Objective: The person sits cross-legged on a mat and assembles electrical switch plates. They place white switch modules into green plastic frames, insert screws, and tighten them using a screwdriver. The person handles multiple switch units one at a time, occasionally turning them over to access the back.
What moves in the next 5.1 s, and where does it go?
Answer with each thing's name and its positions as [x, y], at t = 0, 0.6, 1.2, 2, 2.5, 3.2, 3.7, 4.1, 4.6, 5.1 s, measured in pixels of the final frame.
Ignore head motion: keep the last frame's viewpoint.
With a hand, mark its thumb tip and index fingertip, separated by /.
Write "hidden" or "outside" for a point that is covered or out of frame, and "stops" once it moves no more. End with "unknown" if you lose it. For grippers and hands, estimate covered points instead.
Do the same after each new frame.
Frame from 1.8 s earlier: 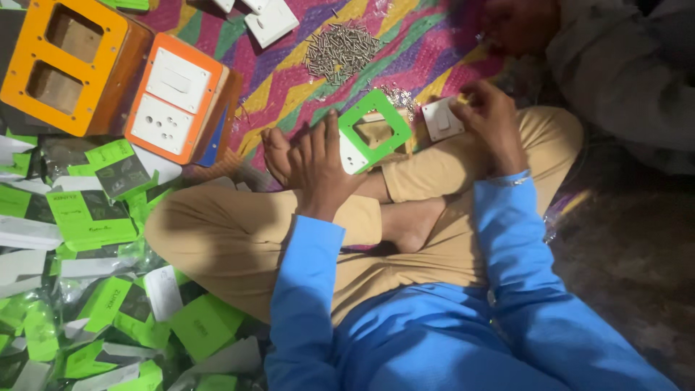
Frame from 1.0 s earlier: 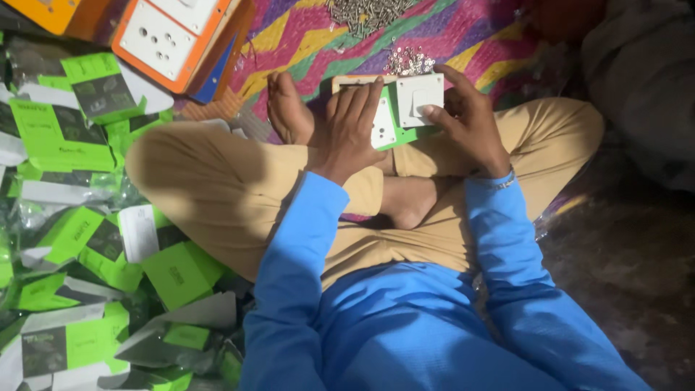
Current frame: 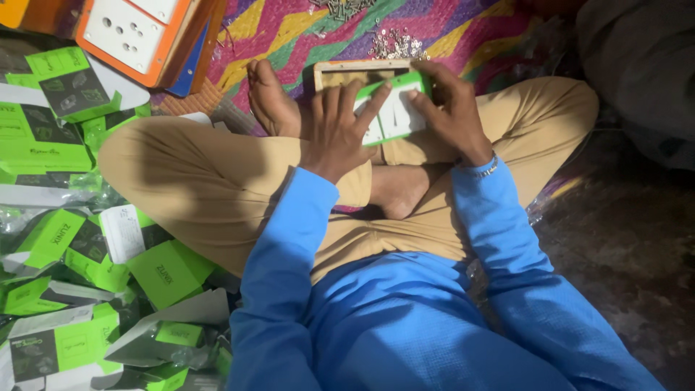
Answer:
white switch module: [403, 110] [411, 133] [409, 131] [412, 134] [413, 136] [413, 135] [414, 137] [413, 137] [415, 138] [407, 124]
small metal screw: hidden hidden outside [437, 101] [431, 110] [430, 113] [430, 116] [428, 117] hidden hidden
left hand: [378, 143]/[390, 87] [387, 173]/[393, 113] [399, 161]/[385, 116] [399, 159]/[388, 120] [401, 164]/[390, 119] [401, 163]/[391, 116] [401, 165]/[392, 117] [401, 164]/[392, 117] [411, 171]/[407, 119] [413, 149]/[408, 96]
right hand: [413, 96]/[416, 68] [387, 19]/outside [398, 2]/[405, 5] [446, 106]/[443, 98] [439, 114]/[438, 107] [438, 116]/[435, 108] [438, 121]/[435, 115] [437, 122]/[435, 112] [437, 115]/[433, 98] [438, 65]/[434, 57]

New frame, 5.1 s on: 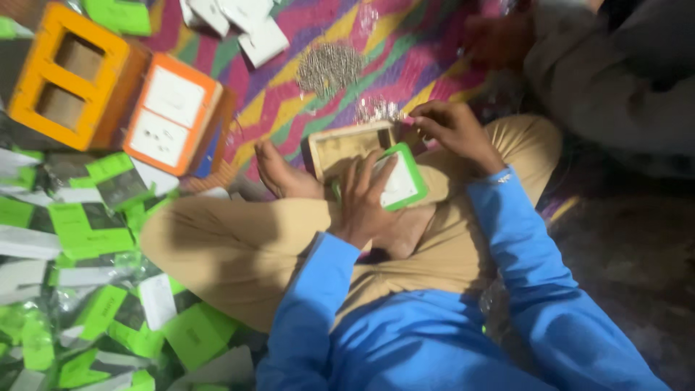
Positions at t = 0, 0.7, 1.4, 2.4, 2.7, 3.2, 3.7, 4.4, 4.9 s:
white switch module: [397, 178] [338, 155] [347, 165] [334, 165] [333, 167] [324, 165] [321, 166] [323, 170] [312, 163]
left hand: [407, 198]/[393, 156] [335, 173]/[355, 158] [335, 173]/[359, 167] [321, 176]/[338, 159] [318, 174]/[339, 159] [306, 171]/[328, 155] [298, 171]/[320, 156] [301, 174]/[327, 159] [299, 170]/[334, 156]
right hand: [418, 124]/[414, 118] [400, 105]/[401, 103] [366, 142]/[365, 144] [349, 143]/[360, 140] [350, 145]/[356, 142] [362, 150]/[348, 137] [372, 152]/[345, 136] [384, 140]/[333, 137] [389, 146]/[338, 141]

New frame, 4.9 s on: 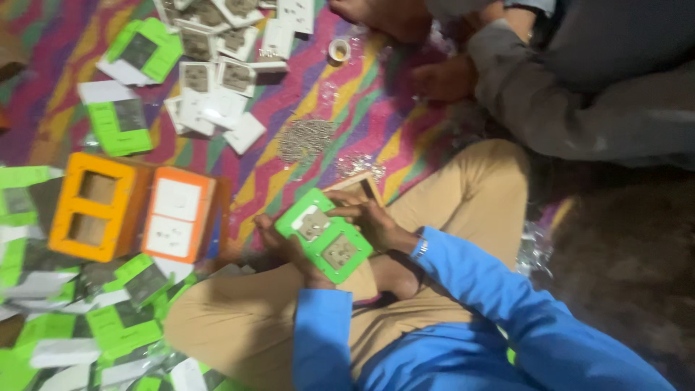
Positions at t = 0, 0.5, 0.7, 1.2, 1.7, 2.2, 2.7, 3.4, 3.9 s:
white switch module: [312, 223] [331, 216] [332, 217] [306, 211] [359, 227] stops
left hand: [301, 232]/[331, 211] [318, 227]/[334, 212] [311, 229]/[329, 211] [330, 234]/[307, 206] [376, 239]/[348, 206] [375, 244]/[346, 214] [370, 247]/[337, 225] stops
right hand: [372, 197]/[328, 200] [364, 194]/[325, 191] [361, 199]/[326, 196] [368, 177]/[358, 164] [381, 167]/[373, 162] [379, 178]/[374, 172] [383, 177]/[377, 167] [308, 146]/[305, 135] [318, 144]/[325, 142]

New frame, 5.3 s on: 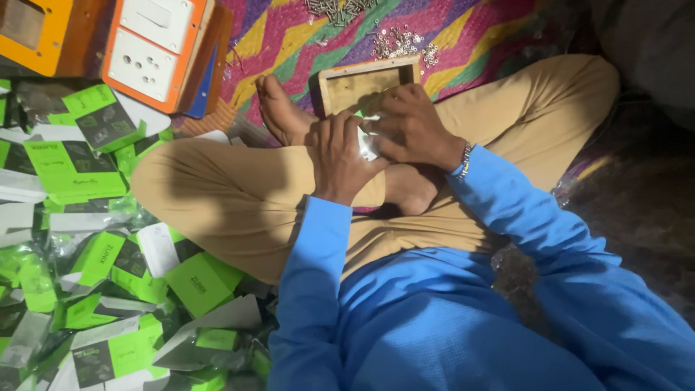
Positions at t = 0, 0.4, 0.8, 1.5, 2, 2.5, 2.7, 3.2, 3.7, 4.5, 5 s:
white switch module: hidden hidden [387, 130] [394, 141] [390, 134] [393, 134] [393, 136] [390, 125] [328, 84] [349, 88] [354, 88]
left hand: [388, 154]/[362, 119] [384, 155]/[363, 118] [392, 157]/[366, 121] [396, 163]/[370, 126] [392, 158]/[372, 119] [388, 158]/[369, 117] [390, 162]/[371, 116] [389, 159]/[363, 118] [317, 119]/[344, 95] [331, 117]/[365, 102] [337, 117]/[367, 105]
right hand: [379, 138]/[367, 120] [373, 142]/[367, 123] [378, 131]/[377, 108] [385, 133]/[379, 109] [382, 128]/[378, 106] [380, 125]/[371, 104] [376, 125]/[375, 102] [431, 39]/[431, 28] [416, 55]/[420, 52] [380, 98]/[379, 100] [381, 97]/[381, 94]

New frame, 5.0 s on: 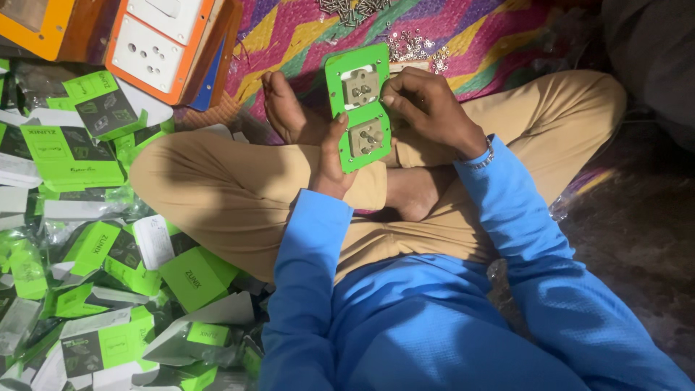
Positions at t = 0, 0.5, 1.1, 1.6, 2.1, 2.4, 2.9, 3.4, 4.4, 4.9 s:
white switch module: [359, 87] [359, 86] [358, 88] [361, 90] [356, 89] [333, 88] [338, 91] [334, 97] [380, 99] [379, 94]
left hand: [340, 116]/[371, 105] [341, 115]/[373, 101] [341, 118]/[368, 106] [343, 121]/[368, 104] [336, 119]/[365, 106] [316, 120]/[344, 103] [315, 122]/[359, 104] [314, 133]/[344, 106] [388, 129]/[365, 99] [385, 126]/[367, 94]
right hand: [386, 99]/[387, 95] [386, 105]/[388, 96] [387, 109]/[383, 99] [385, 109]/[386, 100] [378, 115]/[386, 99] [393, 125]/[373, 107] [418, 111]/[380, 97] [402, 109]/[358, 101] [372, 6]/[370, 5] [419, 60]/[421, 53]

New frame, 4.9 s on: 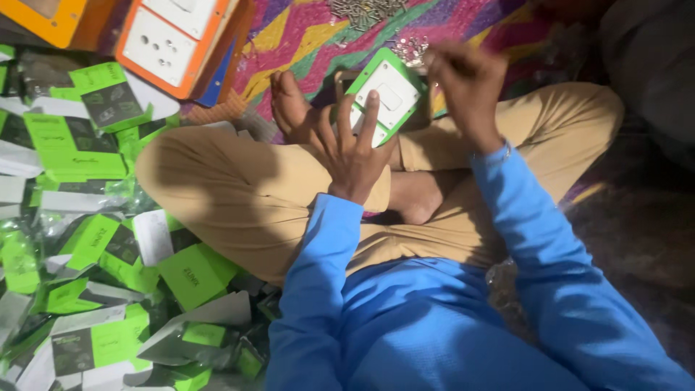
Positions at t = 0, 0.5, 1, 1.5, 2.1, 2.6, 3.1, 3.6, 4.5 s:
white switch module: [387, 93] [390, 94] [386, 89] [399, 77] [397, 79] [396, 80] [402, 84] [404, 91] [405, 92]
left hand: [391, 126]/[376, 93] [387, 131]/[378, 94] [385, 129]/[379, 92] [387, 134]/[396, 110] [349, 124]/[330, 85] [363, 124]/[372, 92] [371, 124]/[380, 101] [379, 126]/[383, 97] [382, 128]/[378, 102]
right hand: [428, 62]/[430, 55] [400, 135]/[397, 127] [389, 122]/[410, 96] [405, 106]/[404, 87] [436, 58]/[435, 50] [400, 107]/[401, 92] [392, 113]/[392, 98] [393, 107]/[402, 92] [396, 116]/[397, 103]

